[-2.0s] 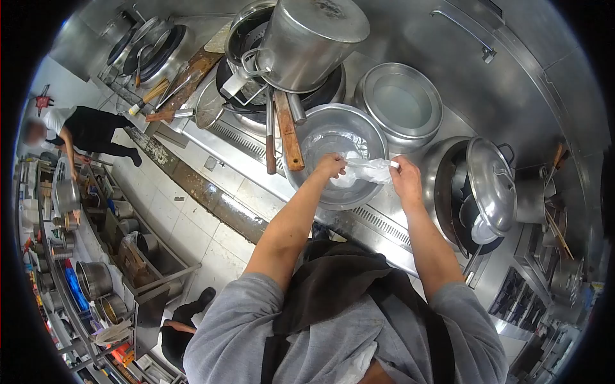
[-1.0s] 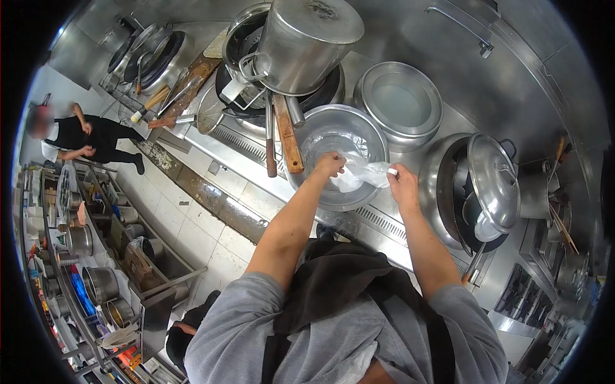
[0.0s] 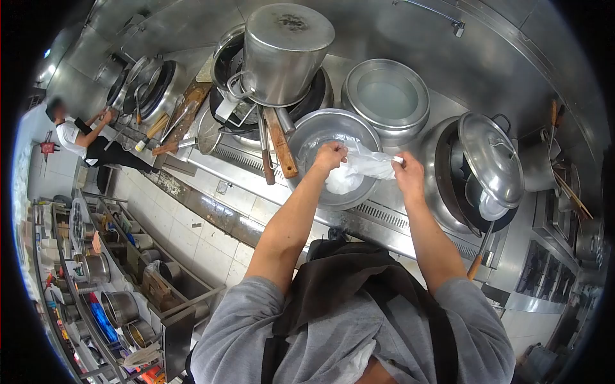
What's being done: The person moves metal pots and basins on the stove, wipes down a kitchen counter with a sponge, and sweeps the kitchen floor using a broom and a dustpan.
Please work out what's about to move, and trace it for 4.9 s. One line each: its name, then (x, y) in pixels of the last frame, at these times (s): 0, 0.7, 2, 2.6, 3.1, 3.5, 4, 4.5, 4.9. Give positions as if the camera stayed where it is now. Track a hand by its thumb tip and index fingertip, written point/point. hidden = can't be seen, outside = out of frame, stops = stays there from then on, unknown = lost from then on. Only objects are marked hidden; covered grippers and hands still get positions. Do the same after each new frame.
clear plastic bag: (370, 163) (380, 160) (378, 162) (381, 165) (375, 212) (343, 273) (319, 300) (317, 315) (319, 324)
left hand: (346, 150)/(345, 152) (350, 135)/(347, 137) (353, 144)/(352, 146) (365, 143)/(364, 140) (345, 213)/(345, 211) (320, 293)/(320, 293) (315, 316)/(314, 315) (320, 327)/(320, 326) (326, 334)/(327, 332)
right hand: (395, 163)/(397, 160) (405, 165)/(406, 161) (409, 170)/(410, 168) (411, 179)/(412, 176) (398, 195)/(398, 191) (356, 249)/(354, 245) (331, 284)/(329, 283) (318, 312)/(316, 311) (322, 325)/(321, 325)

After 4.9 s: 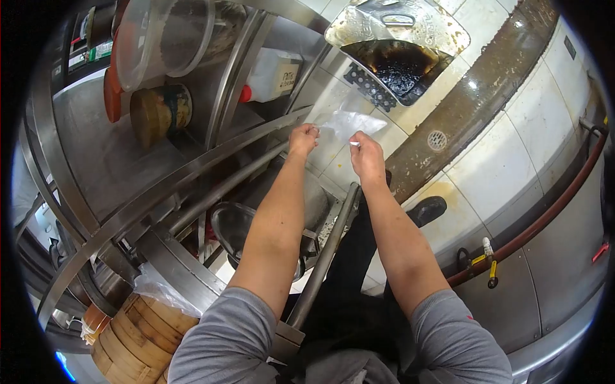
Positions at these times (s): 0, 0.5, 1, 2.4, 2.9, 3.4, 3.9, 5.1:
clear plastic bag: (350, 125) (346, 155) (425, 122) (426, 177) (452, 242) (446, 251) (477, 227) hidden
left hand: (316, 129)/(318, 129) (325, 145)/(326, 145) (396, 117)/(396, 115) (452, 188)/(456, 181) (477, 243)/(478, 241) (471, 258)/(470, 256) (494, 287)/(492, 284) unknown
right hand: (354, 145)/(354, 141) (364, 166)/(365, 162) (433, 147)/(435, 142) (440, 224)/(443, 221) (458, 270)/(458, 268) (447, 278)/(448, 277) (420, 340)/(433, 329) outside

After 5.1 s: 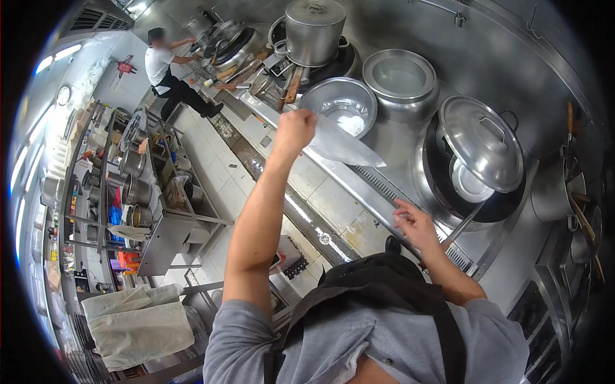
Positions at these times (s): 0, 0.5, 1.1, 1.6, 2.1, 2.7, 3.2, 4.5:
clear plastic bag: (341, 145) (398, 153) (404, 169) (419, 165) (404, 168) stops
left hand: (315, 116)/(312, 116) (411, 168)/(410, 168) (403, 191)/(404, 188) (334, 257)/(336, 249) (295, 288)/(297, 283) (282, 261)/(281, 259) (273, 252)/(274, 251) (316, 132)/(317, 141)
right hand: (399, 220)/(397, 203) (445, 199)/(448, 184) (398, 159)/(405, 156) (410, 147)/(413, 146) (375, 183)/(378, 171) (339, 192)/(344, 183) (363, 130)/(366, 129) (421, 81)/(434, 82)

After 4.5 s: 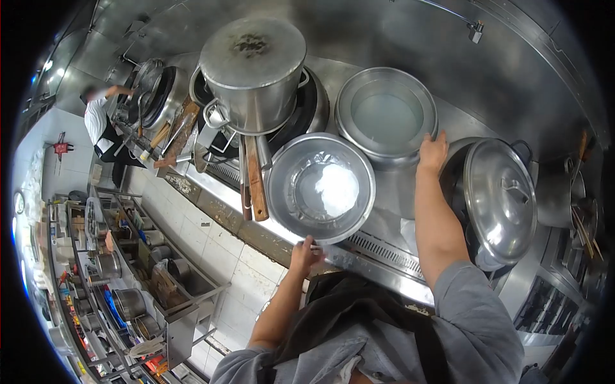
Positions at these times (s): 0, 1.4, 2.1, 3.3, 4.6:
wide-rimmed steel pot: (386, 112) (392, 102) (405, 117) (394, 232) (400, 234)
left hand: (306, 235)/(309, 241) (337, 88)/(332, 88) (323, 102)/(320, 102) (316, 255)/(310, 258) (327, 263)/(322, 264)
right hand: (431, 135)/(445, 132) (440, 109)/(441, 113) (474, 135)/(475, 139) (461, 248)/(464, 255) (468, 237)/(472, 243)

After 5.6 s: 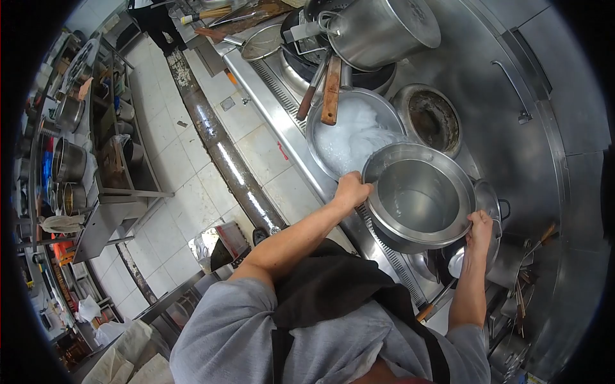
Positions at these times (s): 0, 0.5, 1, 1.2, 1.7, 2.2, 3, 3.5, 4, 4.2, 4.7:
wide-rimmed steel pot: (418, 195) (419, 192) (424, 183) (428, 179) (436, 165) (440, 156) (438, 152) (453, 154) (444, 148) (443, 144) (458, 146)
left hand: (369, 187)/(362, 188) (370, 185)/(364, 187) (373, 181)/(368, 184) (375, 180)/(371, 182) (391, 183)/(387, 187) (399, 180)/(396, 185) (397, 175)/(396, 182) (419, 185)/(412, 184) (410, 181)/(407, 182) (409, 175)/(404, 177) (428, 182)/(425, 180)
right hand: (472, 214)/(474, 219) (474, 206)/(477, 213) (479, 190)/(479, 195) (482, 181)/(484, 189) (485, 161)/(490, 169) (488, 148)/(494, 158) (485, 145)/(492, 153) (500, 148)/(507, 154) (486, 138)/(495, 144) (489, 136)/(497, 142) (496, 130)/(503, 134)

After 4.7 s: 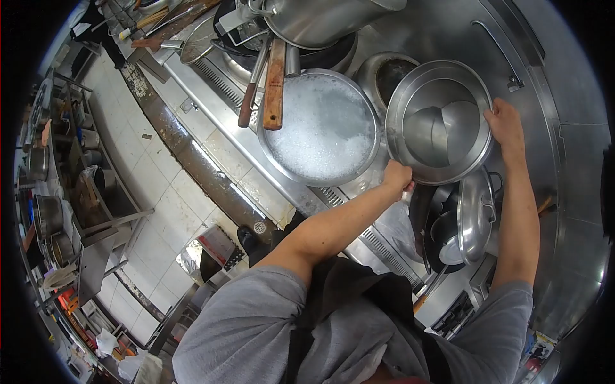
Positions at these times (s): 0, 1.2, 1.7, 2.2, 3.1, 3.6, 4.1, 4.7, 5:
wide-rimmed steel pot: (439, 123) (434, 54) (424, 78) (407, 91) stops
steel swivel faucet: (497, 49) (497, 49) (497, 49) (497, 49) (503, 69) stops
left hand: (407, 170)/(404, 167) (419, 106)/(422, 105) (395, 106)/(395, 109) (333, 180)/(336, 165) (231, 235)/(231, 225) (208, 246)/(208, 237) (214, 292)/(216, 288) (249, 300)/(253, 304) (240, 296)/(239, 297)
right hand: (488, 110)/(497, 115) (438, 19)/(448, 22) (472, 64)/(479, 72) (459, 98)/(465, 106) (515, 91)/(520, 68) outside (229, 269)/(225, 256) (316, 254)/(318, 247) (312, 245)/(311, 237)

